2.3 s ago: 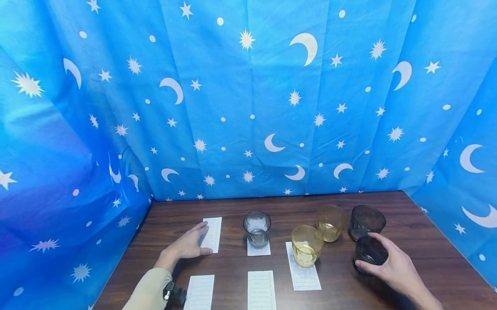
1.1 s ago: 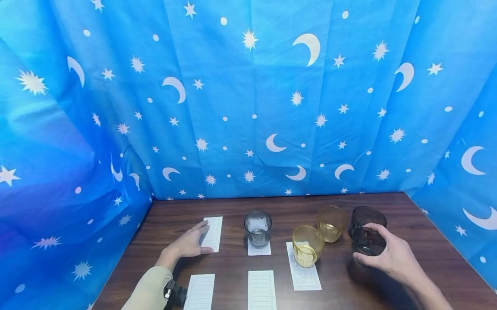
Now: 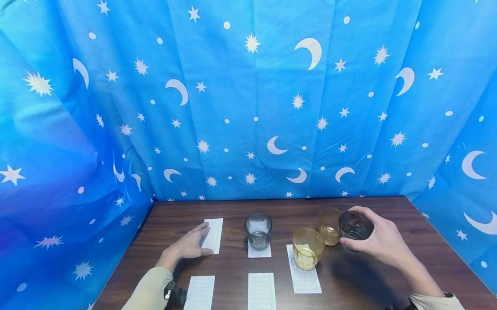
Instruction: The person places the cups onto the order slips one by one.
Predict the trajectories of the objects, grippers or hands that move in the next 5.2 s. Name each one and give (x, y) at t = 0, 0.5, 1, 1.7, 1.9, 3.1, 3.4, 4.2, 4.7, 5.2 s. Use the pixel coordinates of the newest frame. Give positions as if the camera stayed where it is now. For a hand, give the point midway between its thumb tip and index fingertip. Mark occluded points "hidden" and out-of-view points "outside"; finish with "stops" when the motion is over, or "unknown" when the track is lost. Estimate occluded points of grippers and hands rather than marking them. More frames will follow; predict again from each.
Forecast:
small gray glass cup: (356, 229) (339, 220) (324, 214) (297, 207) (287, 206) (247, 207) (239, 206) (226, 209) (221, 212) (218, 215)
right hand: (347, 224) (332, 215) (316, 210) (290, 205) (281, 204) (242, 206) (234, 207) (224, 209) (220, 211) (217, 214)

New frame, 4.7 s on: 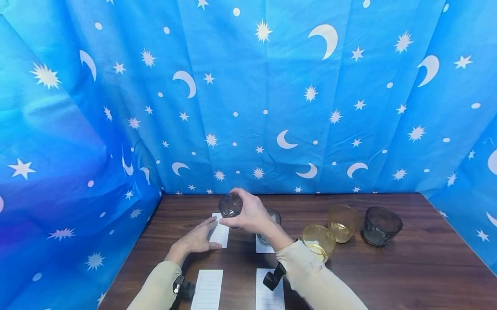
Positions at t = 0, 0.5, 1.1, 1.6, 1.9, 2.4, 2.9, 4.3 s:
small gray glass cup: (230, 207) (226, 210) (223, 214) (221, 219) (220, 220) (218, 223) (218, 225) (216, 227)
right hand: (228, 206) (225, 209) (222, 214) (221, 219) (220, 219) (218, 223) stops

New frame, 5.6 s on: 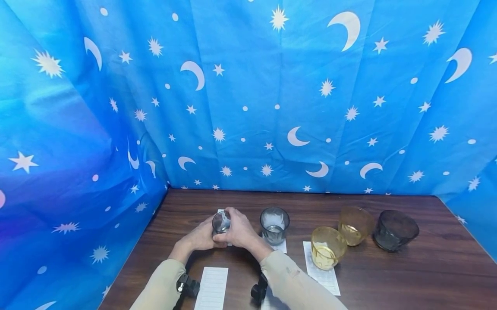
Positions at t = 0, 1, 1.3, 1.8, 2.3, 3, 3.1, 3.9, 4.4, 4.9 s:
left hand: (231, 229) (222, 226) (219, 224) (222, 220) (234, 227) (254, 248) (256, 251) (267, 269) (271, 278) (273, 284)
right hand: (223, 223) (226, 205) (236, 200) (263, 189) (302, 185) (353, 187) (359, 188) (394, 197) (397, 201) (396, 205)

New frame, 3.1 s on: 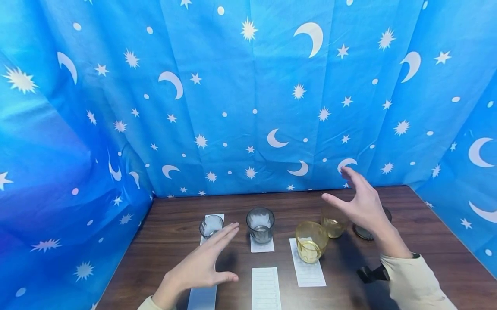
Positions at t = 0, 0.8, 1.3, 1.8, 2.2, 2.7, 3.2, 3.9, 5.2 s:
large gray glass cup: (372, 222) (372, 222) (372, 222) (372, 222) (372, 222) (372, 222) (370, 219) (372, 220) (377, 211)
left hand: (243, 251) (255, 267) (259, 276) (262, 282) (262, 284) (264, 288) (265, 290) (264, 292) unknown
right hand: (334, 182) (367, 187) (370, 191) (370, 195) (369, 199) (369, 202) (367, 206) (370, 209) (371, 199)

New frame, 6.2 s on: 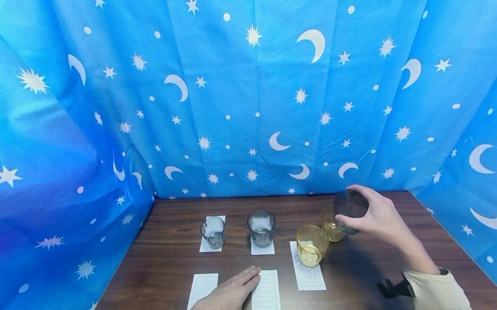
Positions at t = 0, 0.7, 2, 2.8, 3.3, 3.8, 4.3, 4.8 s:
large gray glass cup: (351, 212) (316, 217) (281, 243) (271, 262) (269, 268) (268, 273) (267, 278) (266, 281)
right hand: (344, 202) (309, 211) (274, 244) (265, 262) (264, 268) (263, 274) (263, 279) (261, 281)

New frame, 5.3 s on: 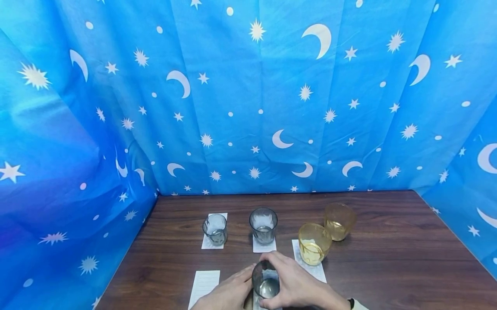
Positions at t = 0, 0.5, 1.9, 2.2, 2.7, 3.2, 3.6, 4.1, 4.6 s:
left hand: (265, 288) (264, 289) (261, 289) (253, 286) (242, 285) (228, 284) (221, 286) (214, 286) (211, 286)
right hand: (261, 281) (261, 281) (261, 282) (261, 282) (262, 282) (263, 274) (270, 264) (288, 244) (317, 220)

